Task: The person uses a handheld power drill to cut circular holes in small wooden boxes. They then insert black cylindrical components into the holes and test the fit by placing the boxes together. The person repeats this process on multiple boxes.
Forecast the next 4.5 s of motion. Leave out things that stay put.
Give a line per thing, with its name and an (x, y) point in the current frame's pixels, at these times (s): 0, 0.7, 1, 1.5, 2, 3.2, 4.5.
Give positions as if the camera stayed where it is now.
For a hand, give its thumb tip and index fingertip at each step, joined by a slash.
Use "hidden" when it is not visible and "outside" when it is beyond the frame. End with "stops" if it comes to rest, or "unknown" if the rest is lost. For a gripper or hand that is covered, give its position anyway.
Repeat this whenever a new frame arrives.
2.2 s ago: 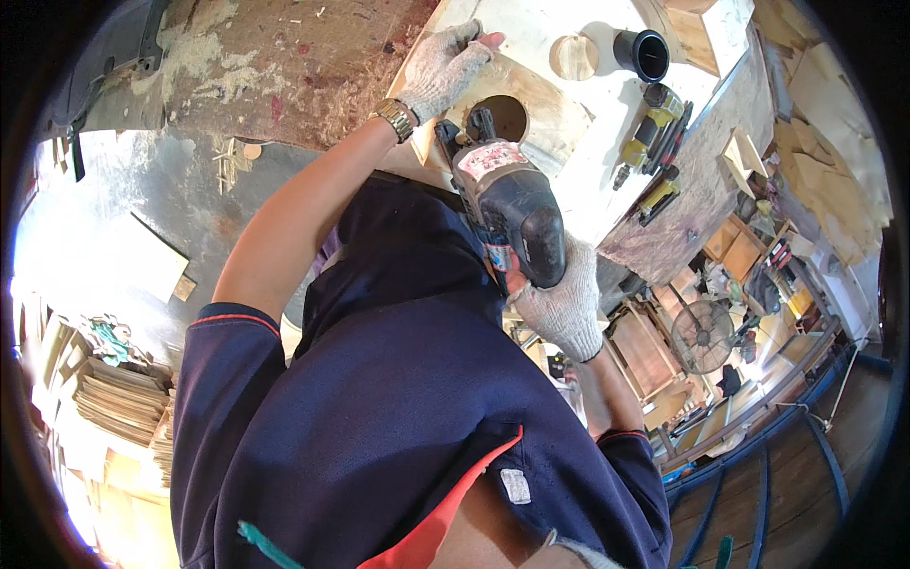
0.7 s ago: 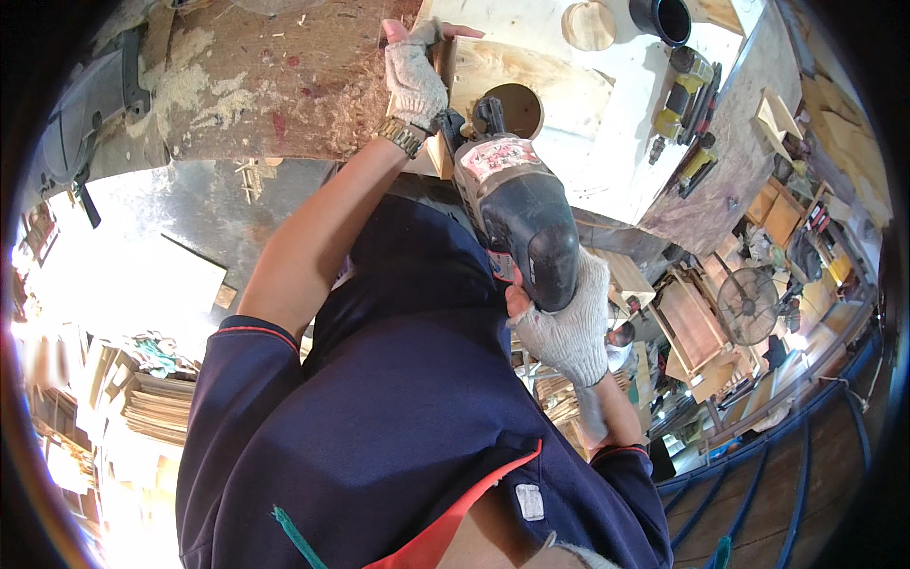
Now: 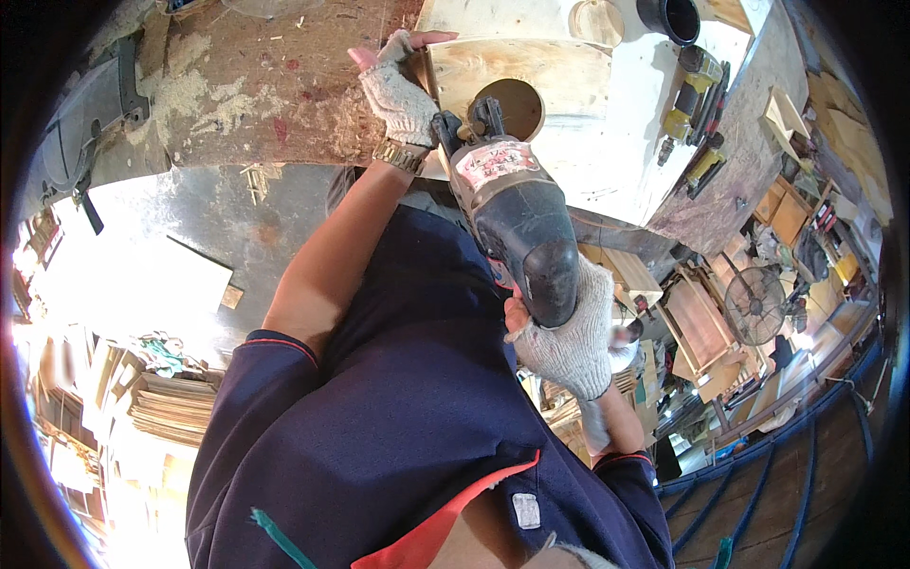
blue-black power jigsaw: (515, 213) (521, 220) (518, 218) (514, 215) (513, 213) (512, 219) (508, 240)
left hand: (337, 52)/(445, 42) (328, 68)/(424, 48) (331, 70)/(422, 51) (330, 78)/(417, 55) (331, 81)/(419, 60) (346, 88)/(406, 83) (421, 49)/(411, 56)
right hand: (513, 303)/(527, 269) (526, 311)/(538, 263) (521, 314)/(540, 259) (521, 313)/(534, 257) (511, 311)/(525, 269) (503, 310)/(519, 268) (503, 325)/(513, 300)

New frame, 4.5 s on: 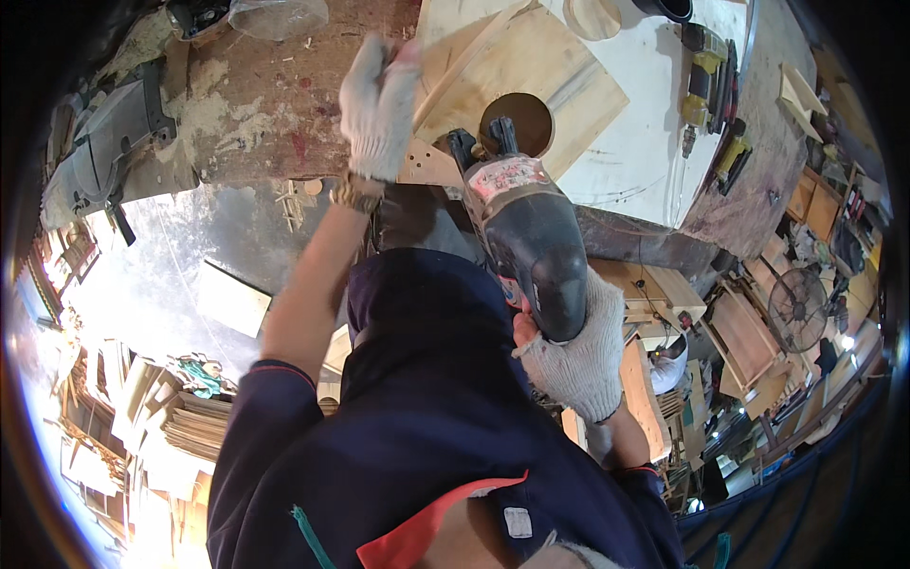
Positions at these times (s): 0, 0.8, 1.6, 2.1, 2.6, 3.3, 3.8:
left hand: (419, 51)/(413, 61) (560, 33)/(534, 18) (551, 30)/(525, 21) (544, 33)/(520, 24) (526, 32)/(512, 23) (500, 37)/(467, 30) (471, 36)/(450, 38)
right hand: (524, 321)/(534, 292) (519, 311)/(532, 274) (510, 317)/(528, 278) (511, 318)/(531, 276) (506, 318)/(528, 279) (502, 320)/(523, 277) (501, 316)/(519, 268)

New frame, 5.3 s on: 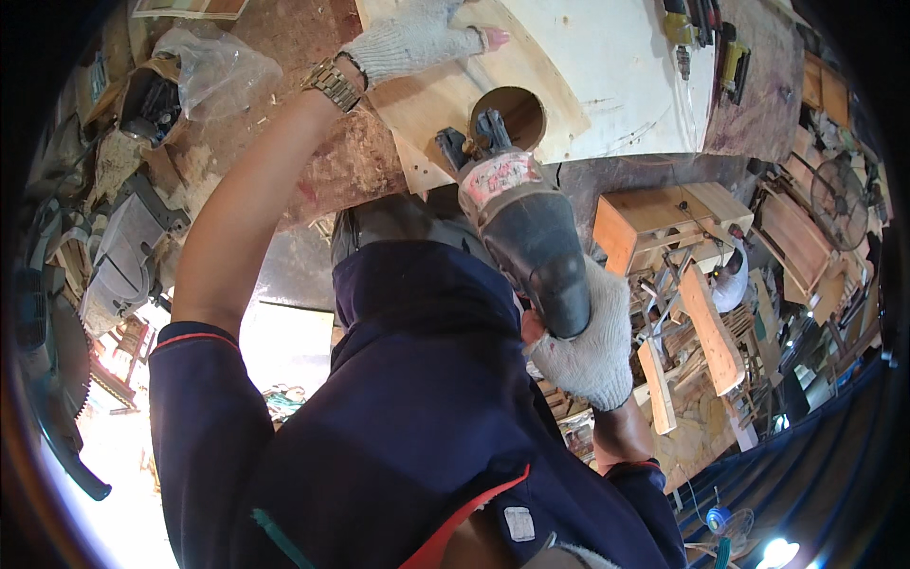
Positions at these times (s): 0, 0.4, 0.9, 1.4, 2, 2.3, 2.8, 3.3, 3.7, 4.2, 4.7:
blue-black power jigsaw: (519, 228) (526, 227) (524, 227) (522, 229) (512, 231) (508, 230) (503, 221) (702, 232) (677, 109) (662, 97) (666, 102)
plywood box with round hole: (481, 91) (485, 95) (487, 97) (490, 99) (494, 106) (492, 106) (491, 107) (490, 118) (464, 108) (450, 73) (456, 77)
left hand: (502, 37)/outside (494, 40)/outside (490, 41)/outside (487, 46)/(465, 9) (483, 60)/(464, 23) (474, 62)/(453, 23) (464, 64)/(440, 26) (457, 70)/(417, 24) (472, 127)/(355, 130) (388, 77)/(337, 51) (430, 81)/(328, 61)
right hand: (535, 321)/(540, 267) (544, 319)/(546, 269) (539, 316)/(545, 267) (530, 320)/(535, 275) (517, 324)/(529, 276) (510, 324)/(522, 281) (504, 312)/(518, 263) (695, 294)/(714, 239) (693, 125)/(678, 98) (686, 94)/(668, 84) (699, 86)/(718, 95)

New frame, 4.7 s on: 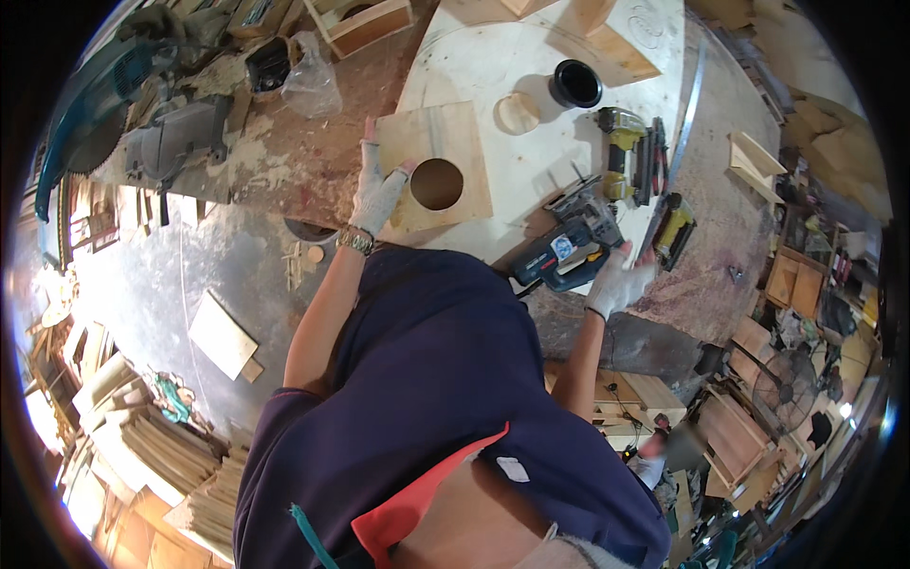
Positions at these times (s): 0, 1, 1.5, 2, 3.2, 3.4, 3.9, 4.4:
black flanged plastic tube: (574, 84) (527, 129) (503, 158) (448, 176) (430, 184) (429, 186) (431, 192) (451, 184)
left hand: (416, 163)/(370, 119) (465, 188)/(463, 179) (284, 134)/(282, 138) (400, 171)/(396, 164) (408, 187)/(381, 183) (409, 188)/(382, 184) (408, 192)/(385, 188) (452, 177)/(443, 139)
right hand: (625, 236)/(645, 249) (530, 149)/(536, 151) (506, 188)/(516, 177) (463, 217)/(457, 201) (454, 170)/(482, 159) (456, 169)/(482, 162) (457, 173)/(486, 159) (465, 199)/(489, 183)

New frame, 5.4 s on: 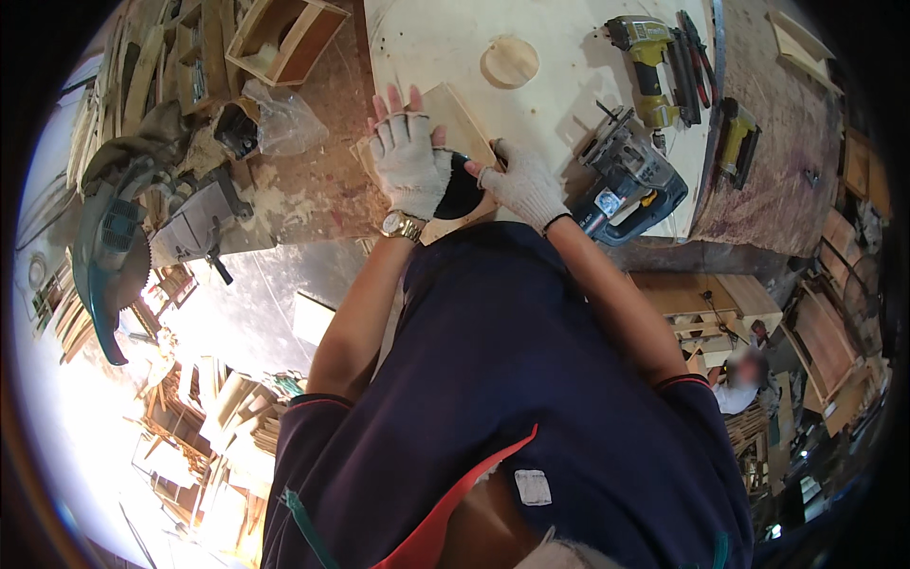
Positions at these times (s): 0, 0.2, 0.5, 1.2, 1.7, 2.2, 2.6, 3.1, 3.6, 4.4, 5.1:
plywood box with round hole: (438, 159) (437, 161) (436, 159) (430, 159) (438, 164) (398, 147) (419, 142) (481, 187) (480, 204) (485, 228) (491, 221)
black flanged plastic tube: (455, 185) (458, 194) (459, 188) (437, 192) (449, 180) (381, 148) (397, 112) (469, 173) (472, 188) (483, 203) (472, 199)
left hand: (439, 129)/(409, 89) (451, 140)/(429, 99) (449, 138)/(427, 104) (528, 162)/(548, 117) (412, 153)/(365, 134) (364, 158)/(379, 141) (379, 146)/(395, 122) (462, 214)/(402, 146) (466, 226)/(407, 165) (470, 246)/(410, 175) (466, 256)/(399, 189)
right hand: (466, 169)/(495, 164) (471, 179)/(495, 166) (473, 181)/(495, 154) (476, 206)/(486, 184) (519, 153)/(526, 144) (422, 176)/(450, 131) (453, 163)/(461, 86) (454, 138)/(452, 137) (494, 158)/(505, 183) (532, 165)/(543, 203) (511, 197)/(532, 227)

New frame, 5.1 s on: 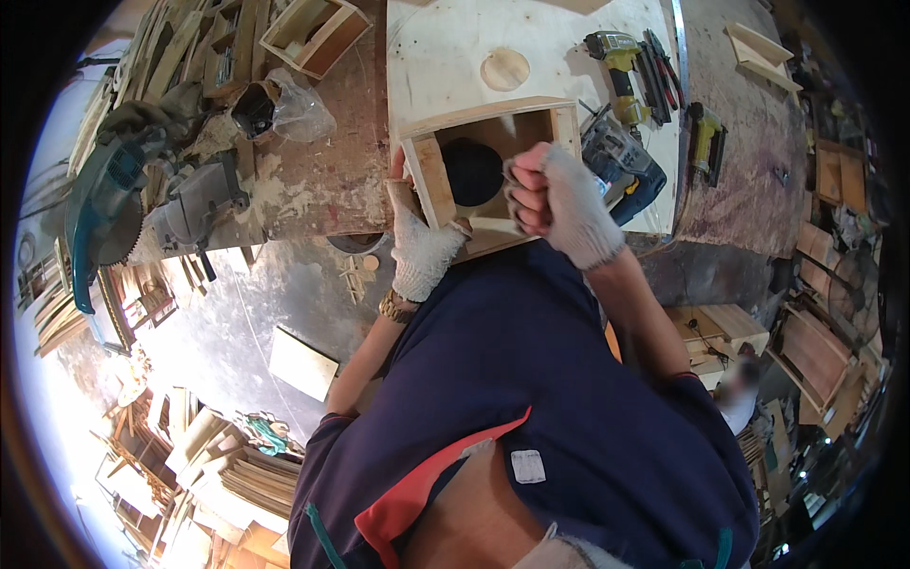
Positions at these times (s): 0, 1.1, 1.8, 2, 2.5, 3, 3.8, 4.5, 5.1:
plywood box with round hole: (491, 176) (504, 178) (486, 151) (495, 139) (452, 138) (450, 155) (462, 161) stops
black flanged plastic tube: (471, 171) (478, 160) (436, 124) (455, 135) (334, 145) (355, 129) (434, 74) (429, 74) (425, 74)
left hand: (464, 225)/(404, 155) (469, 224)/(412, 145) (479, 197)/(434, 134) (461, 160)/(434, 149) (340, 145)/(336, 157) (389, 139)/(373, 141) (453, 111)/(451, 90) (453, 106)/(445, 89) (452, 106)/(441, 87)
right hand: (509, 152)/(530, 177) (476, 171)/(467, 180) (579, 126)/(518, 117) (591, 140)/(543, 119) (536, 123)/(497, 119) (543, 131)/(539, 120) (506, 157)/(512, 148) (525, 156)/(526, 147) (507, 164)/(510, 137)

